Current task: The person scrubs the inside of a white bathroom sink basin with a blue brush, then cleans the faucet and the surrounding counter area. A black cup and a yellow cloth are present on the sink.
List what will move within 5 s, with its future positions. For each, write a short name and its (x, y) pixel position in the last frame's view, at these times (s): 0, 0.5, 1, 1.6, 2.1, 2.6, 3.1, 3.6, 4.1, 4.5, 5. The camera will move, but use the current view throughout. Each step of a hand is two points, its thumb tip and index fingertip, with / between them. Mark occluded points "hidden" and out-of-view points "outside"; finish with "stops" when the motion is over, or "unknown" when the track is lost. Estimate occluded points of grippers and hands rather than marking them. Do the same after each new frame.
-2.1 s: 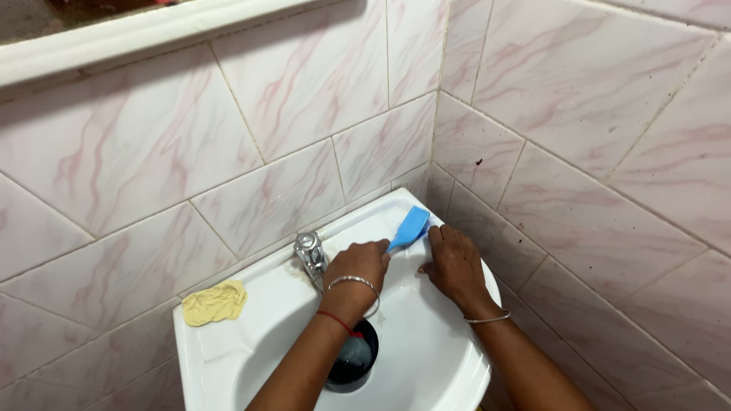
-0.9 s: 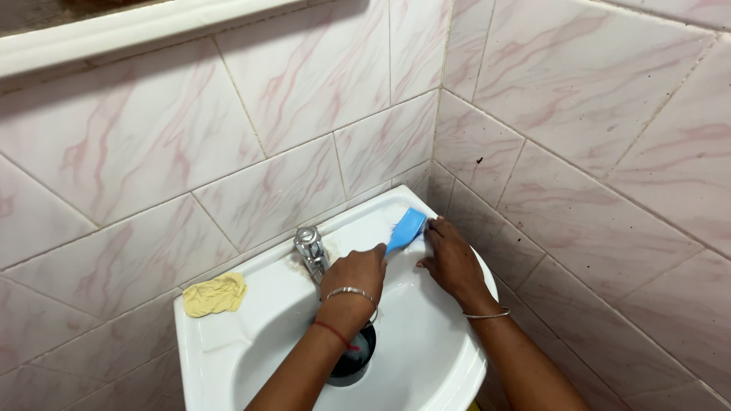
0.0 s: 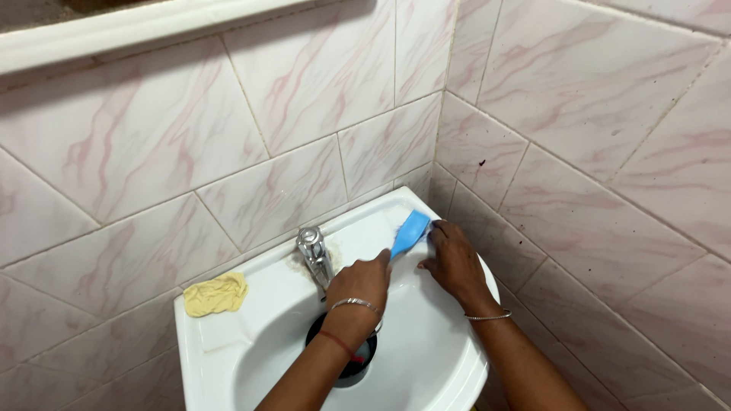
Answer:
blue scrub brush: (408, 235) (399, 238) (402, 242) (404, 245) (412, 237) (412, 230) (414, 223) (411, 219) (417, 223) (402, 215) (415, 229)
left hand: (387, 269)/(385, 261) (373, 273)/(373, 264) (374, 275)/(376, 262) (374, 267)/(377, 263) (384, 255)/(387, 250) (386, 246)/(384, 247) (392, 245)/(394, 247) (389, 242)/(392, 243) (392, 245)/(393, 241) (386, 243)/(386, 239) (387, 248)/(387, 248)
right hand: (421, 269)/(432, 235) (445, 275)/(434, 237) (440, 270)/(438, 249) stops

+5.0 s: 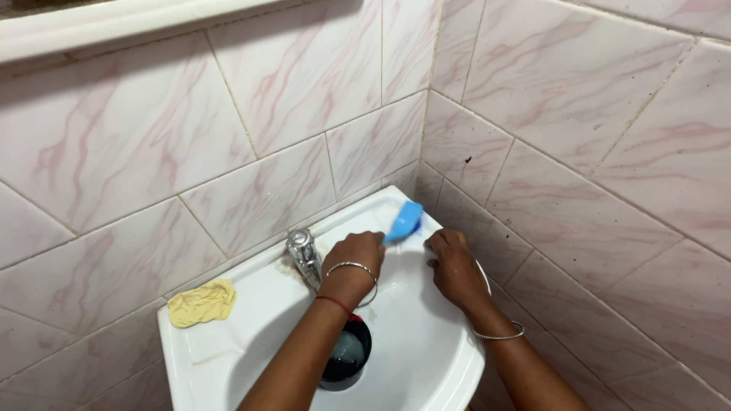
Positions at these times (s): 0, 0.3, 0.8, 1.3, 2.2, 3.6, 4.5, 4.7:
blue scrub brush: (403, 225) (392, 224) (399, 229) (398, 231) (396, 237) (410, 223) (401, 219) (418, 223)
left hand: (376, 246)/(376, 246) (368, 245)/(369, 245) (372, 255)/(373, 256) (371, 256)/(373, 258) (368, 266)/(371, 269) (385, 242)/(387, 240) (374, 241)/(379, 241) (383, 242)/(388, 239)

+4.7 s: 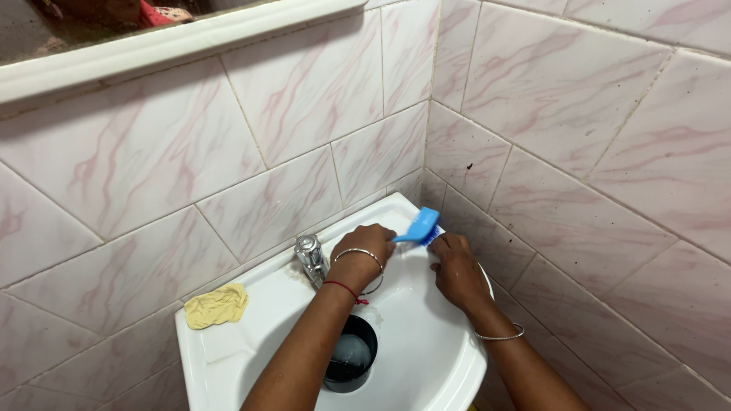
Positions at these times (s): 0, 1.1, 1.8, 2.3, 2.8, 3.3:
blue scrub brush: (419, 228) (388, 212) (408, 229) (412, 227) (409, 225) (403, 242)
left hand: (386, 247)/(391, 244) (374, 239)/(375, 234) (382, 251)/(385, 243) (387, 250)/(389, 244) (385, 249)/(386, 245) (378, 265)/(379, 261)

